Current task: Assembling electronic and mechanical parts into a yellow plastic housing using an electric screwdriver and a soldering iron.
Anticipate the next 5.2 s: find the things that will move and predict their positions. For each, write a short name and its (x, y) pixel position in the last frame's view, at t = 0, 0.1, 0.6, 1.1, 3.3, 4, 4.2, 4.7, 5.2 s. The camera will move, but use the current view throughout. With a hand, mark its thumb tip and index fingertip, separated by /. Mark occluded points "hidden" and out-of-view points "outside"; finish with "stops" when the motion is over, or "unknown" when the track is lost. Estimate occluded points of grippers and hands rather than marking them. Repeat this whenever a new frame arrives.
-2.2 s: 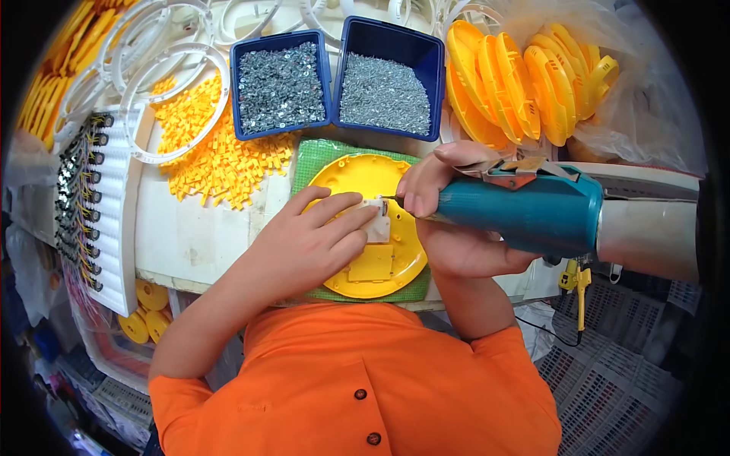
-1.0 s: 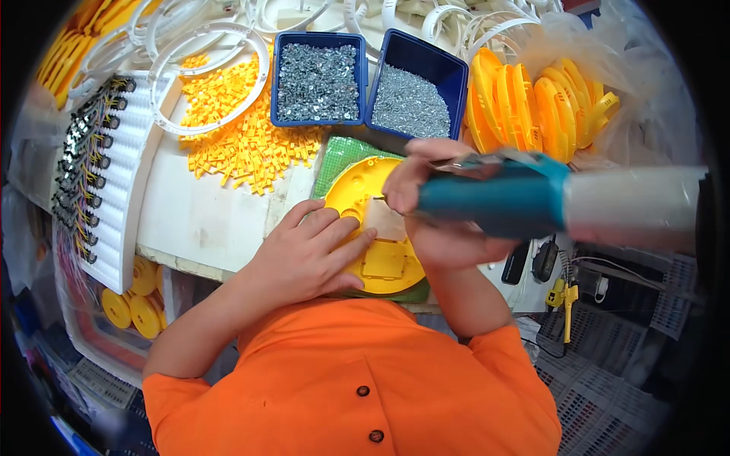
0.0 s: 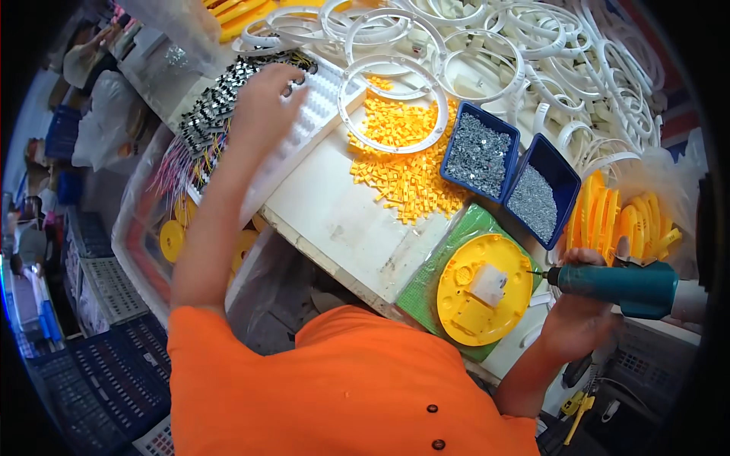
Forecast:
teal electric screwdriver: (616, 285) (614, 284) (639, 281) (639, 281) (639, 281) (594, 309) (582, 332) (577, 330) (573, 322)
small round black speaker with wires: hidden hidden (254, 63) (457, 260) (478, 280) (478, 280) (478, 280) (475, 279) (472, 278)
left hand: (306, 91)/(301, 78) (277, 80)/(270, 71) (271, 56)/(271, 56) (464, 268)/(471, 260) (595, 229)/(613, 186) (474, 157)/(473, 152) (476, 208)/(475, 200) (460, 295)/(463, 286) (465, 298)/(479, 265)
right hand: (624, 323)/(615, 242) (608, 309)/(612, 254) (568, 358)/(596, 332) (476, 268)/(446, 255) (585, 335)/(619, 296) (606, 351)/(583, 255) (600, 353)/(570, 269) (599, 346)/(554, 270) (595, 344)/(553, 260)

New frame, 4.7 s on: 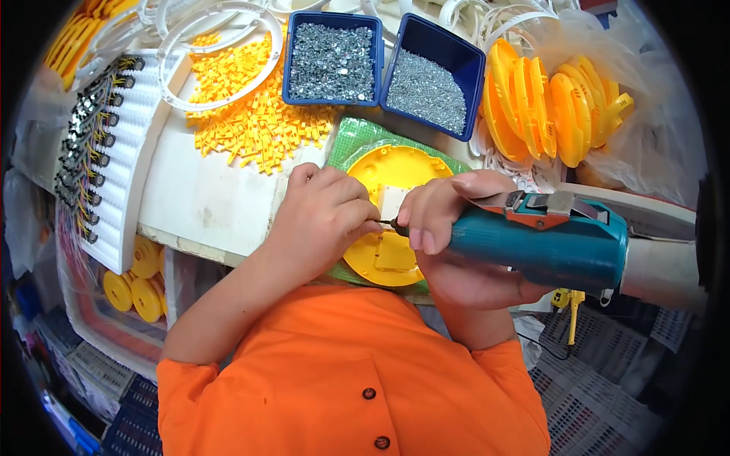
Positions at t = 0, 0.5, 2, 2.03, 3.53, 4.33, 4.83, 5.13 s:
teal electric screwdriver: (534, 243) (522, 231) (551, 233) (551, 235) (505, 256) (486, 251) (517, 249) (523, 253)
left hand: (371, 229)/(367, 218) (377, 230)/(376, 188) (345, 66)/(342, 60) (343, 64)/(339, 58) (364, 239)/(368, 211) (350, 262)/(360, 204) (359, 249)/(362, 201) (365, 222)/(367, 216)
right hand: (576, 262)/(463, 166) (569, 257)/(459, 152) (593, 271)/(507, 153) (589, 272)/(503, 159) (538, 282)/(433, 201) (492, 274)/(391, 196) (564, 282)/(453, 172) (568, 280)/(463, 182)

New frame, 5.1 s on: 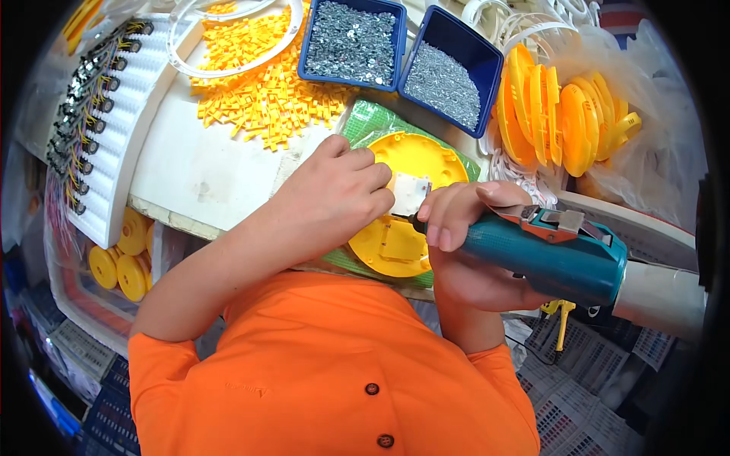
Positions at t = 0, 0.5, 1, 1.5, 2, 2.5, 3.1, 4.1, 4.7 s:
teal electric screwdriver: (538, 252) (541, 257) (542, 260) (538, 265) (527, 251) (521, 253) (515, 255) (606, 163) (546, 107)
round yellow housing with white gearbox: (406, 204) (406, 204) (406, 205) (405, 204) (403, 204) (404, 203) (405, 204) (414, 190) (414, 190)
small round black speaker with wires: hidden hidden hidden hidden (372, 195) (372, 195) (374, 196) (384, 182) (384, 182)
small green switch board with wires: hidden hidden hidden hidden hidden hidden hidden (336, 162) (332, 206)
left hand: (369, 209)/(372, 203) (369, 216)/(369, 208) (377, 225)/(377, 204) (368, 221)/(371, 212) (344, 258)/(367, 200) (349, 250)/(366, 200) (352, 250)/(367, 200) (330, 195)/(320, 167) (283, 215)/(300, 206)
right hand: (578, 282)/(487, 174) (559, 268)/(481, 196) (574, 293)/(487, 183) (536, 290)/(472, 199) (558, 299)/(481, 184) unknown

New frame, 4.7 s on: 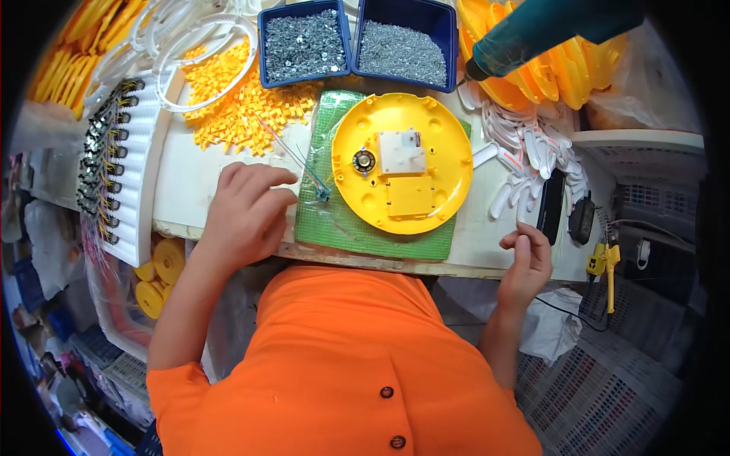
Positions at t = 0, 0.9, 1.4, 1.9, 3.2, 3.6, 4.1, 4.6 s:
small green switch board with wires: (323, 194) (327, 185) (329, 180) hidden hidden hidden hidden hidden
yellow soldering iron: (611, 262) (612, 279) (516, 252) (478, 249) (430, 231) (412, 233) (445, 234) (479, 230)
left hand: (281, 211)/(289, 198) (253, 176)/(259, 167) (323, 166)/(317, 157) (364, 230)/(363, 224) (362, 188)/(361, 185) stops
right hand: (523, 238)/(517, 225) (612, 280)/(614, 279) (516, 273)/(534, 245) (483, 275)/(502, 255) (440, 270)/(466, 248) (433, 269)/(444, 256) (452, 280)/(482, 250) (497, 263)/(516, 231)

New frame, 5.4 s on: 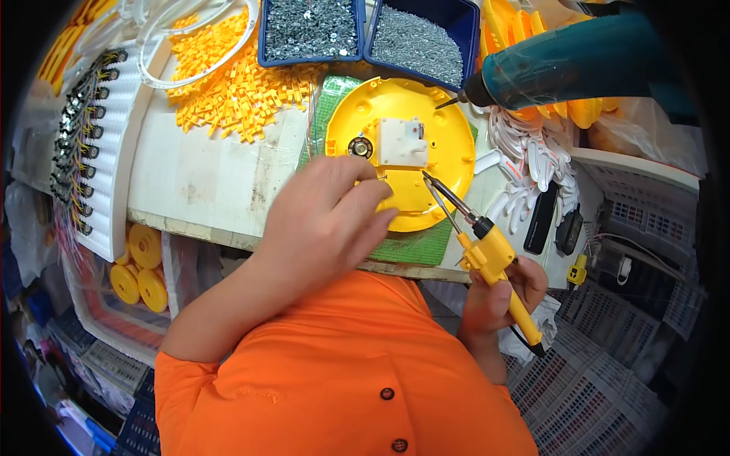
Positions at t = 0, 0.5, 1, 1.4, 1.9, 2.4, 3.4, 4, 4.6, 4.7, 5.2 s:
round yellow housing with white gearbox: (400, 154) (400, 154) (400, 154) (400, 154) (400, 154) (400, 154) (400, 154) (400, 154) (374, 147) stops
small green switch board with wires: hidden (314, 195) (314, 195) (314, 195) (318, 198) (321, 201) (301, 175) (320, 201) (279, 178) stops
yellow soldering iron: (492, 254) (479, 268) (475, 269) (474, 268) (500, 260) (506, 252) (507, 247) (506, 253) (456, 264) (452, 265) (445, 265)
left hand: (380, 211)/(378, 198) (412, 215)/(410, 225) (411, 215)/(410, 229) (413, 214)/(413, 226) (370, 203)/(376, 196) (302, 181)/(304, 174) (203, 165)/(204, 158) (386, 251)/(401, 242) (365, 213)/(373, 205) (372, 210)/(378, 203) (378, 205)/(380, 200)
right hand: (499, 291)/(520, 258) (488, 305)/(517, 268) (480, 316)/(509, 273) (479, 308)/(511, 272) (509, 295)/(535, 264) (517, 282)/(536, 255) (517, 274)/(534, 246) (518, 277)/(526, 246) (454, 294)/(485, 271) (451, 294)/(480, 274) (444, 294)/(470, 274)

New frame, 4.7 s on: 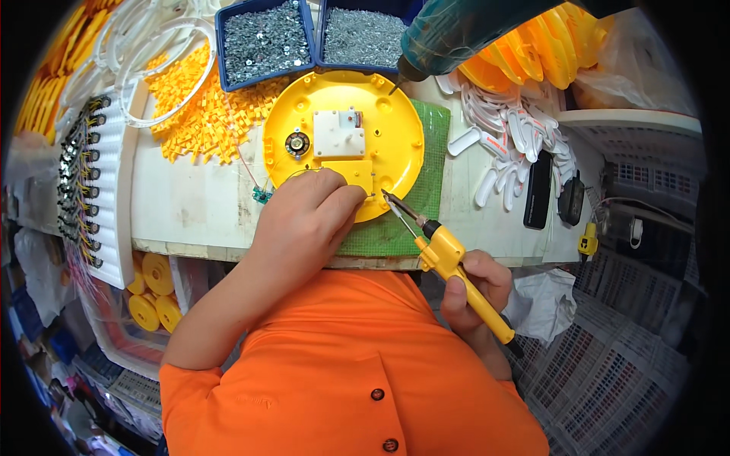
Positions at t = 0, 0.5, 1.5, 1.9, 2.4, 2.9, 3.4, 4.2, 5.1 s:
round yellow housing with white gearbox: (343, 147) (343, 148) (343, 147) (343, 147) (344, 148) (347, 185) stops
yellow soldering iron: (443, 252) (435, 254) (454, 247) (479, 225) (452, 135) (452, 171) (459, 178) (461, 197) (448, 204)
left hand: (351, 209)/(354, 201) (357, 203)/(356, 198) (359, 205)/(356, 200) (353, 207)/(355, 195) (227, 185)/(242, 168) (232, 148)/(231, 146) (395, 234)/(396, 204) (339, 172)/(330, 169) (345, 176)/(336, 171)
right hand: (445, 282)/(472, 258) (439, 283)/(462, 260) (456, 283)/(484, 255) (478, 279)/(519, 223) (409, 181)/(433, 145) (419, 213)/(434, 183) (419, 233)/(454, 195) (483, 220)/(484, 195) (473, 232)/(474, 202)

